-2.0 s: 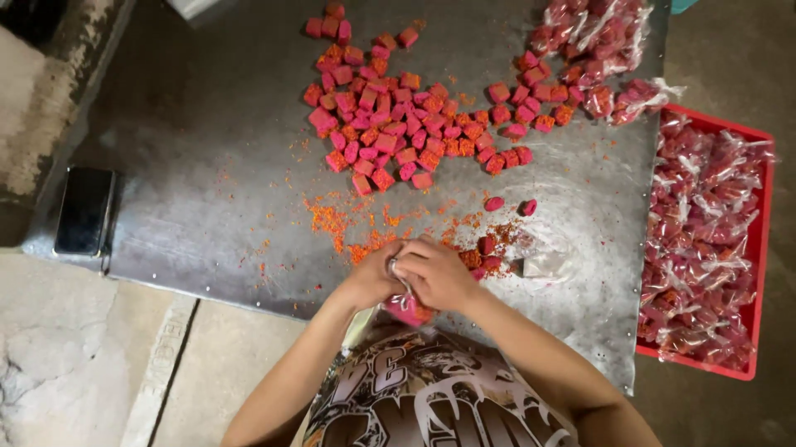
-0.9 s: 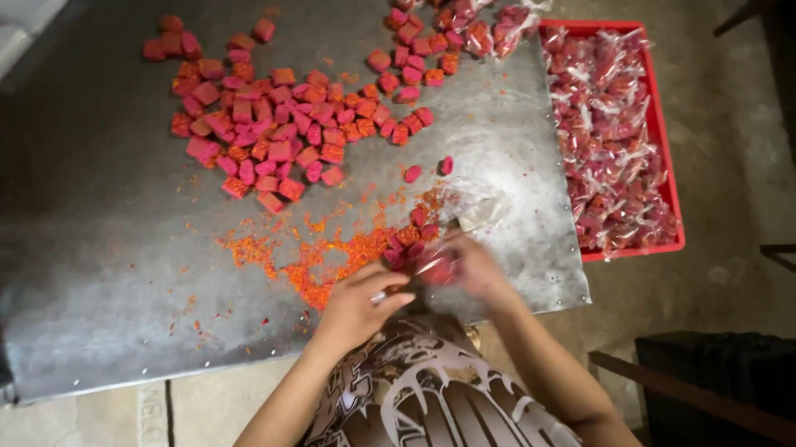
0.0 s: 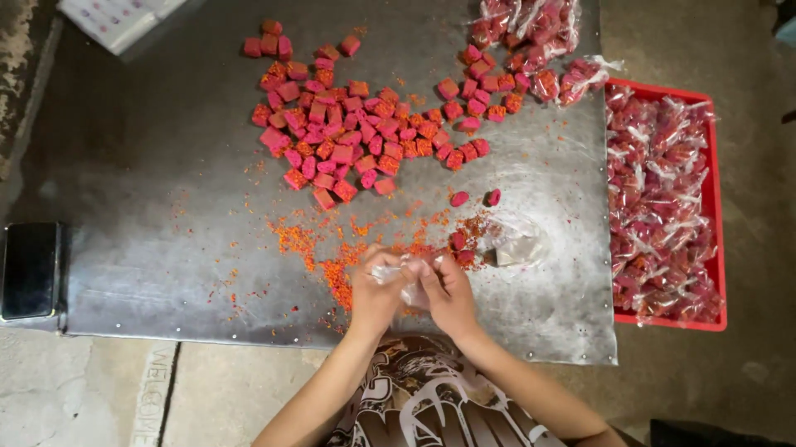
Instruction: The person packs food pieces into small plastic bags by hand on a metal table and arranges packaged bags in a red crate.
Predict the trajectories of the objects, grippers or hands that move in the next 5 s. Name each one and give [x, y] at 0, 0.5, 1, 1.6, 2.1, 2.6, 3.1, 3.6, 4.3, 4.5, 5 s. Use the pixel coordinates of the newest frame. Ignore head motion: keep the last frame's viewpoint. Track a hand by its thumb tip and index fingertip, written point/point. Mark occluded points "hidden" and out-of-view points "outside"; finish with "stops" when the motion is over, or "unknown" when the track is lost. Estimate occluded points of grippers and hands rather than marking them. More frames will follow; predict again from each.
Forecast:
small clear plastic bag: [400, 278] [412, 285] [417, 295] [406, 273] [389, 285] [334, 285] [342, 301] [376, 297] [376, 272] [369, 270] [360, 258]
handful of pink food pieces: hidden hidden hidden hidden hidden hidden [389, 179] [390, 191] [398, 279] [375, 274] hidden
left hand: [417, 266]/[411, 263] [388, 272]/[382, 257] [412, 300]/[411, 300] [397, 282]/[386, 278] [375, 294]/[389, 277] [330, 297]/[323, 267] [328, 317]/[326, 282] [365, 310]/[365, 275] [386, 292]/[378, 249] [368, 281]/[359, 245] [355, 280]/[344, 240]
right hand: [422, 268]/[418, 269] [441, 270]/[441, 268] [430, 277]/[435, 280] [424, 269]/[422, 273] [416, 294]/[407, 266] [366, 263]/[362, 240] [372, 194]/[383, 168] [386, 205]/[382, 182] [398, 261]/[378, 260] [387, 253]/[373, 246] [394, 196]/[388, 177]

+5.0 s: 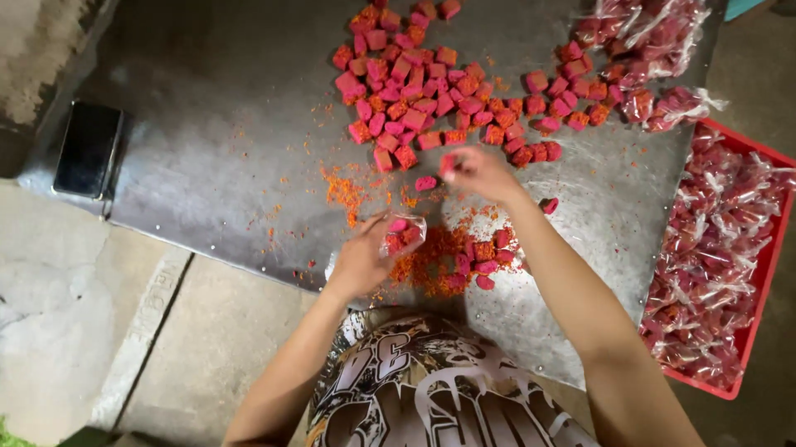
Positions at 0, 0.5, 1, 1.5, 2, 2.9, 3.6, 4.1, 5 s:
small clear plastic bag: [403, 236] [412, 256] [434, 225] [427, 288] [417, 304] [420, 279] [523, 281] hidden hidden
small clear plastic bag: hidden hidden hidden hidden hidden hidden [431, 313] [438, 265] [449, 280]
left hand: [391, 256]/[392, 213] [392, 258]/[389, 234] [418, 265]/[424, 255] [417, 271]/[422, 272] [413, 262]/[413, 271] [415, 271]/[421, 259] [454, 313]/[442, 299] [456, 274]/[432, 248] [435, 282]/[434, 279]
right hand: [449, 184]/[448, 162] [422, 262]/[439, 260] [448, 259]/[439, 254] [455, 263]/[447, 264] [446, 276]/[436, 275] [425, 261]/[423, 258] [534, 270]/[520, 266] [449, 274]/[455, 270] [462, 263]/[463, 262]

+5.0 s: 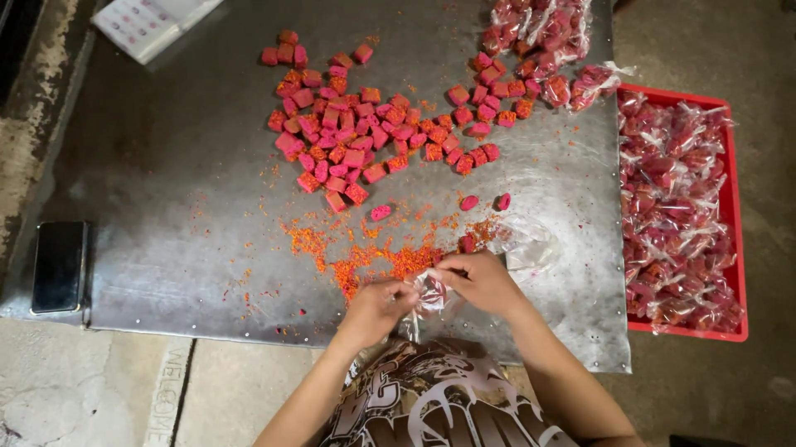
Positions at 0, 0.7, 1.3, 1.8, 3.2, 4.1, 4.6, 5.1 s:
small clear plastic bag: [427, 293] [408, 287] [408, 298] [336, 291] [364, 272] stops
oval pink food piece: [379, 212] [379, 212] [379, 212] [379, 212] [379, 212] [396, 231] hidden hidden
left hand: [415, 299]/[414, 296] [386, 278]/[378, 282] [407, 305]/[414, 277] [325, 302]/[326, 271] [366, 290]/[353, 253] [361, 293]/[356, 250] stops
right hand: [434, 275]/[436, 273] [426, 285]/[427, 276] [417, 319]/[397, 296] [455, 178]/[478, 155] [382, 263]/[374, 243] [401, 240]/[398, 235] [382, 277]/[374, 253] [479, 215]/[472, 193]

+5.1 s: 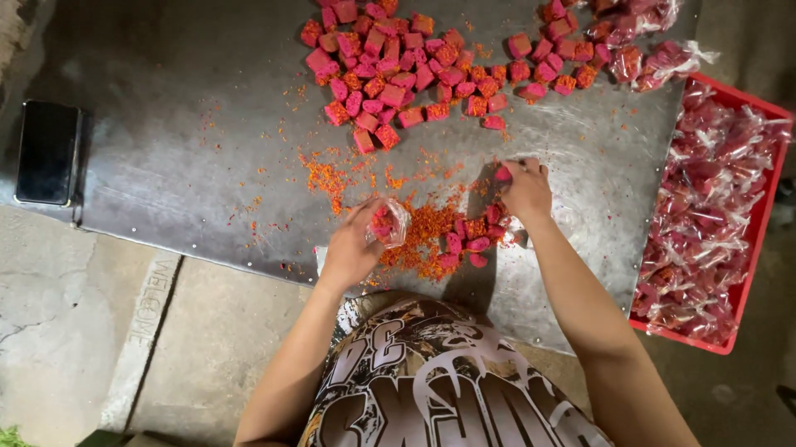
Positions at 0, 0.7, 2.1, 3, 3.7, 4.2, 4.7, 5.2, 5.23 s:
small clear plastic bag: [387, 223] [389, 226] [377, 225] [426, 209] [403, 265] [391, 272] [410, 290] [413, 246] [413, 248]
left hand: [376, 243]/[380, 196] [384, 244]/[391, 200] [363, 240]/[359, 204] [404, 240]/[414, 229] [384, 222]/[386, 235] [374, 221]/[370, 237] [405, 266]/[413, 247] [405, 237]/[413, 226] [404, 237]/[412, 226]
right hand: [506, 187]/[504, 162] [395, 233]/[395, 212] [396, 255]/[402, 232] [444, 235]/[434, 231] [439, 235]/[429, 233] [425, 243]/[418, 241] [410, 260]/[407, 258] [417, 231]/[412, 230] [418, 232]/[415, 230]

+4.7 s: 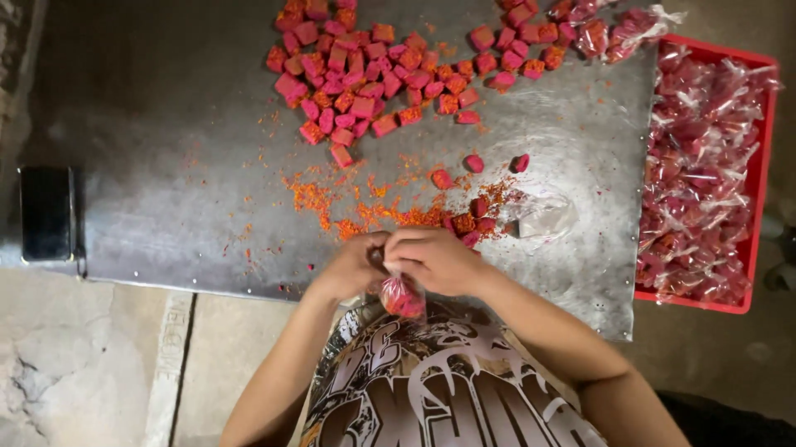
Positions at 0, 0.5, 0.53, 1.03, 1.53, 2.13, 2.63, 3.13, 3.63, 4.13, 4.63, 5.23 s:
small clear plastic bag: [402, 296] [402, 250] [402, 253] [439, 275] hidden hidden hidden hidden hidden hidden hidden hidden
small clear plastic bag: hidden hidden hidden hidden [435, 245] [415, 245] [429, 252] [401, 226] [359, 230] [387, 226] [382, 224] [351, 212]
handful of pink food pieces: hidden hidden hidden hidden hidden hidden hidden hidden [459, 97] [462, 153] [388, 226] hidden
left hand: [395, 273]/[400, 252] [391, 244]/[397, 232] [391, 244]/[396, 231] [444, 254]/[444, 246] [437, 236]/[411, 235] [373, 213]/[377, 214] [423, 249]/[419, 246] [384, 253]/[392, 242] [342, 247]/[341, 215] [369, 244]/[373, 207] [370, 242]/[375, 194] [361, 227]/[344, 190]
right hand: [395, 267]/[392, 266] [405, 235]/[400, 234] [406, 236]/[403, 234] [449, 239]/[437, 236] [479, 253]/[483, 238] [474, 205]/[473, 212] [444, 237]/[443, 223] [413, 226]/[411, 209] [442, 124]/[457, 87] [478, 138]/[460, 138] [401, 228]/[384, 215] [362, 161]/[362, 137]

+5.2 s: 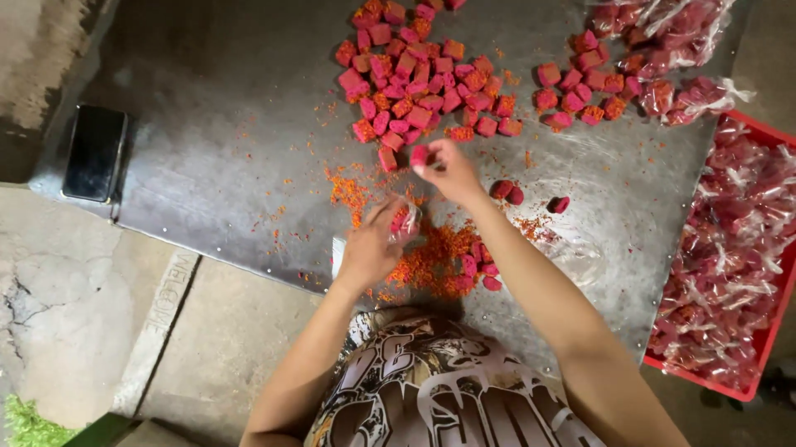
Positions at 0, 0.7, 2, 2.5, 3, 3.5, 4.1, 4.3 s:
small clear plastic bag: [402, 221] [430, 266] [422, 275] [444, 251] [470, 292] hidden hidden hidden
small clear plastic bag: hidden hidden hidden hidden hidden [457, 288] [459, 271] [466, 253]
left hand: [407, 237]/[400, 199] [413, 265]/[404, 249] [428, 239]/[428, 237] [439, 248]/[451, 223] [477, 274]/[474, 266] [483, 263]/[463, 257] [465, 239]/[456, 238] [434, 220]/[411, 232]
right hand: [417, 172]/[422, 150] [441, 252]/[450, 254] [458, 255]/[453, 251] [443, 234]/[439, 235] [480, 261]/[479, 270] [615, 267]/[630, 244] [481, 257]/[480, 266] [521, 247]/[513, 251]

